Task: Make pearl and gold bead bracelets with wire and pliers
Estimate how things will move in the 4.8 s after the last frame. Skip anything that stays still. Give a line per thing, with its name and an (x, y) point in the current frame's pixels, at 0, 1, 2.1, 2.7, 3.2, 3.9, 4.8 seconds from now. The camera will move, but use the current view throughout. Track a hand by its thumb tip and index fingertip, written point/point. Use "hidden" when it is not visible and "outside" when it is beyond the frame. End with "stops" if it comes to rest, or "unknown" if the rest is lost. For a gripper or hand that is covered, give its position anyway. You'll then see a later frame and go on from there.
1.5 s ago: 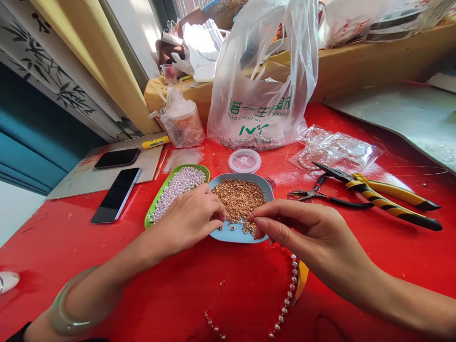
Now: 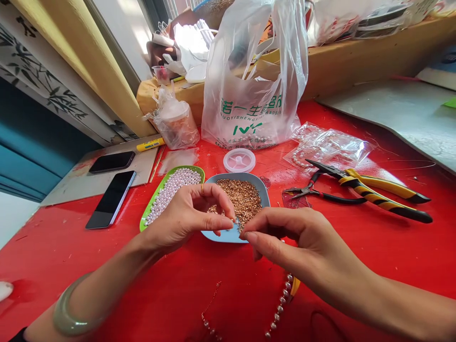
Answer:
pearl and gold bead strand on wire: (283, 300) (282, 300) (280, 300) (275, 301) (272, 288) (275, 298) (283, 305)
small gold bead: (234, 221) (239, 232) hidden hidden hidden hidden hidden
left hand: (237, 225)/(227, 214) (240, 234)/(230, 218) (239, 228)/(241, 233) (190, 205)/(193, 209) (180, 202)/(184, 201) (186, 191)/(186, 193) (237, 226)/(234, 220)
right hand: (249, 234)/(247, 252) (244, 235)/(239, 247) (244, 225)/(238, 238) (246, 217)/(244, 222) (243, 220)/(242, 224) (242, 218)/(238, 225) (255, 237)/(255, 260)

